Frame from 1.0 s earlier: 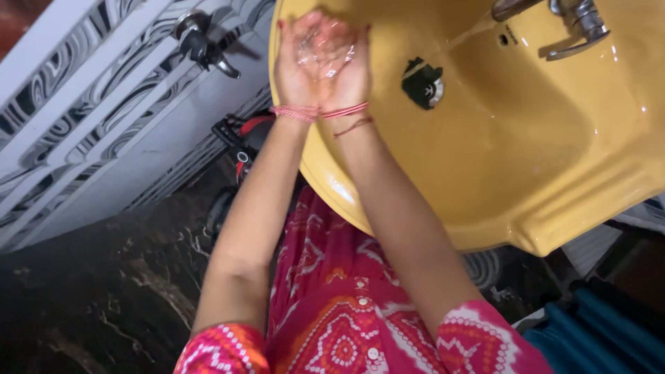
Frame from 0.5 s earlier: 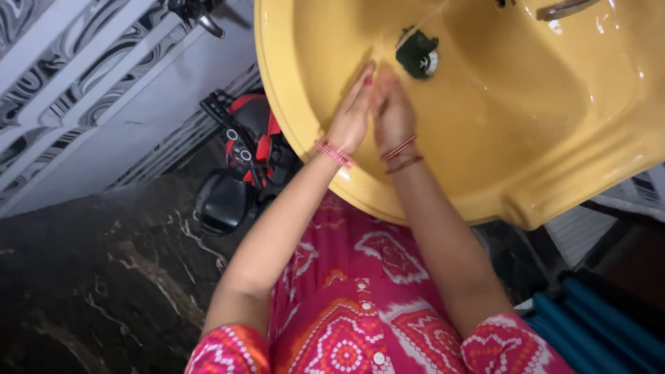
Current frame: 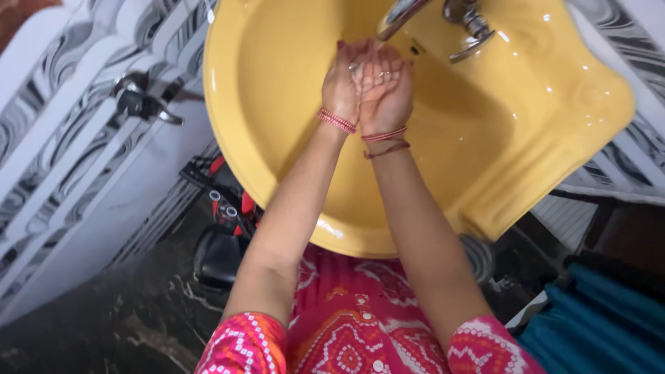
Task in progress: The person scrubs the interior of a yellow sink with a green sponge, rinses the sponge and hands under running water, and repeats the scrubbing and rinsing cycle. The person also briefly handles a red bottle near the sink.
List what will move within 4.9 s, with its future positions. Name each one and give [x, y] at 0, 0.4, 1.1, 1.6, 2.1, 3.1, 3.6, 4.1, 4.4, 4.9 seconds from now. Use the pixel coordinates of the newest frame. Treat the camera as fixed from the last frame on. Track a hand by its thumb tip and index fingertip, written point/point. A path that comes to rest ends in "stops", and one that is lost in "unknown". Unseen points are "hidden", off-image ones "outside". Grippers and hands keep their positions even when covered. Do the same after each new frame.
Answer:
left hand: [340, 48]/[366, 44] [346, 53]/[367, 52] [464, 37]/[473, 20] [337, 46]/[362, 45] [337, 41]/[362, 44] [573, 59]/[572, 60] [360, 33]/[380, 30] [322, 23]/[351, 22] [319, 30]/[344, 29] [322, 40]/[346, 38]
right hand: [409, 61]/[388, 53] [409, 69]/[392, 65] [470, 52]/[454, 37] [400, 60]/[378, 45] [405, 61]/[385, 54] [568, 56]/[558, 53] [424, 53]/[407, 43] [388, 45]/[368, 31] [380, 48]/[361, 34] [381, 51]/[366, 43]

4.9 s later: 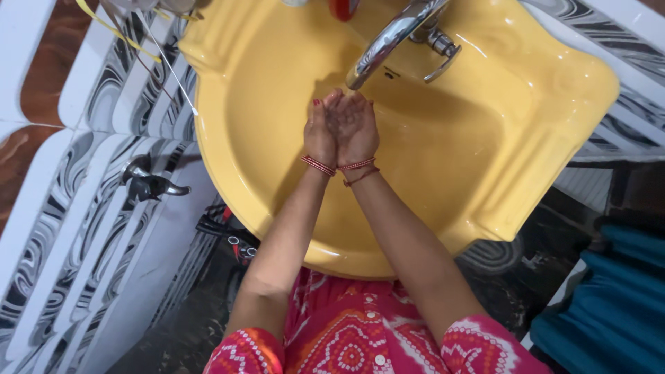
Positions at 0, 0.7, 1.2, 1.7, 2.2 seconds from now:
left hand: [315, 103]/[336, 94] [430, 107]/[457, 103] [589, 155]/[580, 132] [486, 167]/[498, 154] [437, 194]/[444, 183]
right hand: [371, 100]/[356, 98] [494, 106]/[482, 118] [578, 86]/[571, 64] [515, 162]/[516, 137] [499, 162]/[474, 147]

